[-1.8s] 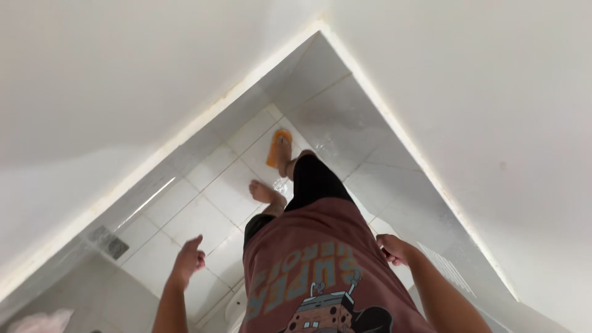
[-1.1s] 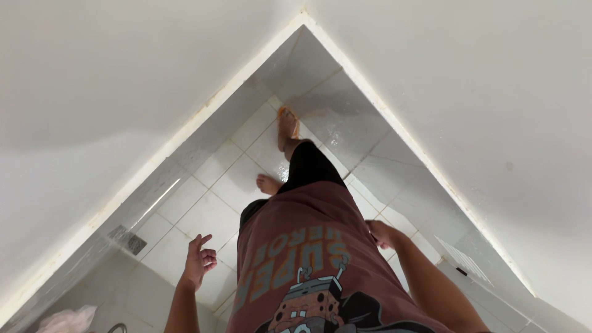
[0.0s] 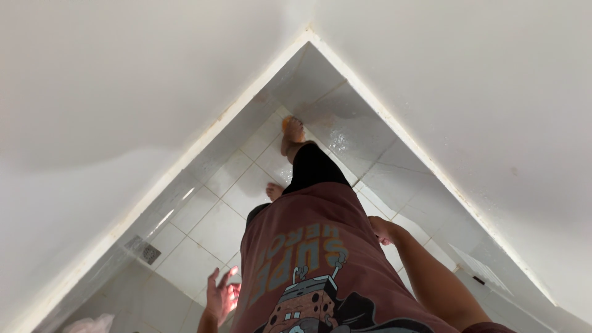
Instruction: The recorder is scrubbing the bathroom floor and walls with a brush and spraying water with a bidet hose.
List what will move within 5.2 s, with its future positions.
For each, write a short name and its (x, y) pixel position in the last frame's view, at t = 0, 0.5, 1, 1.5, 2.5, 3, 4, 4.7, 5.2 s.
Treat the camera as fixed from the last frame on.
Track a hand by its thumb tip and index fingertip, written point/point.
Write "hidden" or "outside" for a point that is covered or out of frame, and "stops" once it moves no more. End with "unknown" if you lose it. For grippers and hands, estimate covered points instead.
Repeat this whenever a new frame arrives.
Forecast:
left hand: (217, 270)/(238, 270) (194, 247)/(212, 249) unknown
right hand: (366, 228)/(361, 234) (370, 245)/(369, 250) (371, 247)/(377, 255) (396, 250)/(396, 256) (317, 154)/(330, 155) (186, 227)/(202, 211) (176, 266)/(192, 250) (156, 273)/(168, 260) (163, 255)/(171, 242)

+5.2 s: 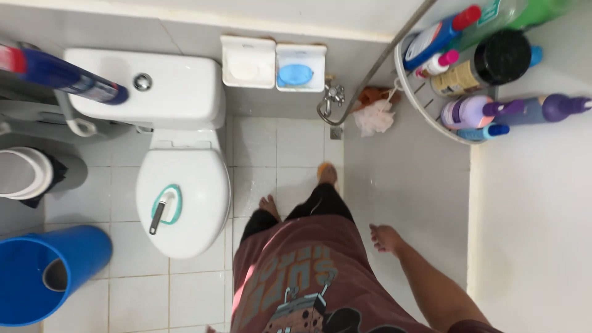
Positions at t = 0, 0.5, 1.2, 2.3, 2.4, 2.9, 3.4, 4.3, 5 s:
teal and white scrub brush with black handle: (166, 205) (166, 205) (166, 201) (262, 162) (258, 154) (232, 152) (225, 143) (226, 153) (224, 163)
left hand: (199, 303)/(207, 308) (158, 250)/(136, 252) (167, 215)/(154, 209) (258, 177)/(253, 173) (231, 158)/(222, 155) (219, 149)/(211, 138) (218, 153)/(214, 142) (217, 152)/(211, 142) (218, 152)/(209, 142)
right hand: (370, 225)/(371, 236) (357, 237)/(361, 245) (359, 240)/(364, 247) (261, 162)/(262, 162) (257, 151)/(259, 150) (228, 153)/(232, 155) (221, 141)/(228, 145) (225, 143)/(230, 156) (225, 160)/(225, 167)

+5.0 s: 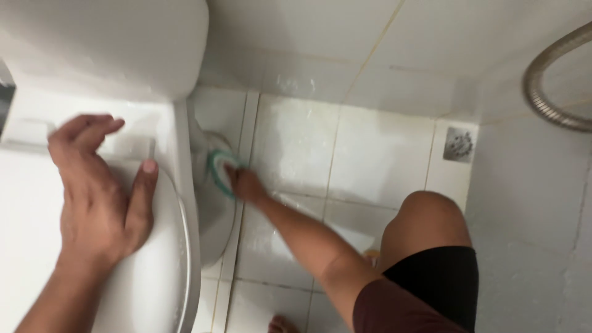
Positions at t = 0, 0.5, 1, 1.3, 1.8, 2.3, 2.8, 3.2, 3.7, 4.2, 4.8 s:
teal and white scrub brush with black handle: (225, 172) (307, 14) (311, 35) (298, 83) (257, 71) outside outside (414, 11) (402, 96) (430, 87) (430, 77)
left hand: (149, 161)/(108, 121) (134, 161)/(105, 124) (150, 161)/(118, 128) (145, 172)/(112, 137) (151, 164)/(129, 132) (146, 171)/(118, 156) (150, 168)/(123, 153) (151, 164)/(121, 150) (148, 172)/(124, 187) (158, 180)/(134, 195) (138, 186)/(144, 173)
right hand: (228, 167)/(229, 180) (266, 50)/(278, 28) (285, 44)/(305, 27) (280, 97)/(293, 88) (235, 91)/(251, 88) (387, 38)/(398, 37) outside (385, 47)/(392, 50) (388, 108)/(402, 101) (411, 105)/(433, 113) (414, 85)/(432, 106)

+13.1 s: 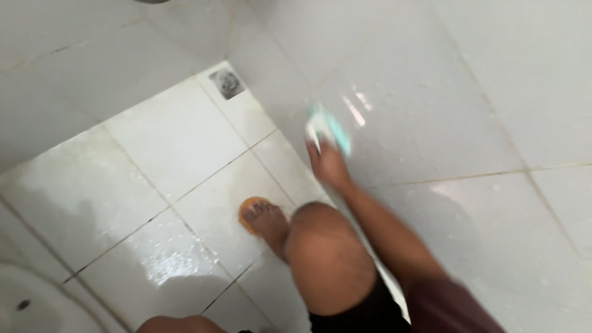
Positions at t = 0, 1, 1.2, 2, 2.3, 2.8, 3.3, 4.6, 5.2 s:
teal and white scrub brush with black handle: (327, 132) (266, 94) (289, 153) (243, 247) outside outside (216, 269) (186, 68) (164, 73)
right hand: (310, 144)/(317, 147) (251, 109)/(261, 111) (230, 114)/(243, 116) (257, 273)/(262, 241) outside unknown

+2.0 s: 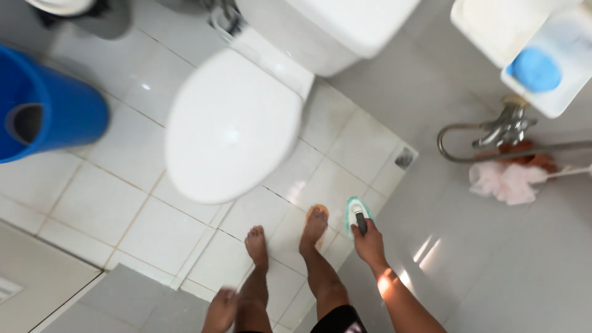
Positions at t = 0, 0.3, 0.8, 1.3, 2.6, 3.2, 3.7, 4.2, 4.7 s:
teal and white scrub brush with black handle: (358, 216) (324, 203) (330, 229) (349, 209) (420, 172) (416, 169) (426, 158) (416, 153) (414, 154)
chrome cross-shaped faucet knob: (518, 120) (518, 120) (518, 120) (522, 133) (512, 130) (514, 126) (519, 128) stops
left hand: (237, 292)/(235, 290) (210, 318)/(208, 319) (282, 220)/(293, 241) (346, 212)/(344, 206) (413, 169)/(411, 174) (407, 168)/(404, 169) (430, 151)/(420, 159) (422, 151)/(410, 153) (423, 155)/(408, 154)
right hand: (353, 225)/(361, 223) (326, 213)/(335, 200) (326, 252)/(328, 235) (518, 134)/(524, 148) (519, 140)/(518, 114) (520, 139)/(525, 111) (453, 194)/(449, 190) (427, 138)/(408, 144) (425, 145)/(409, 146)

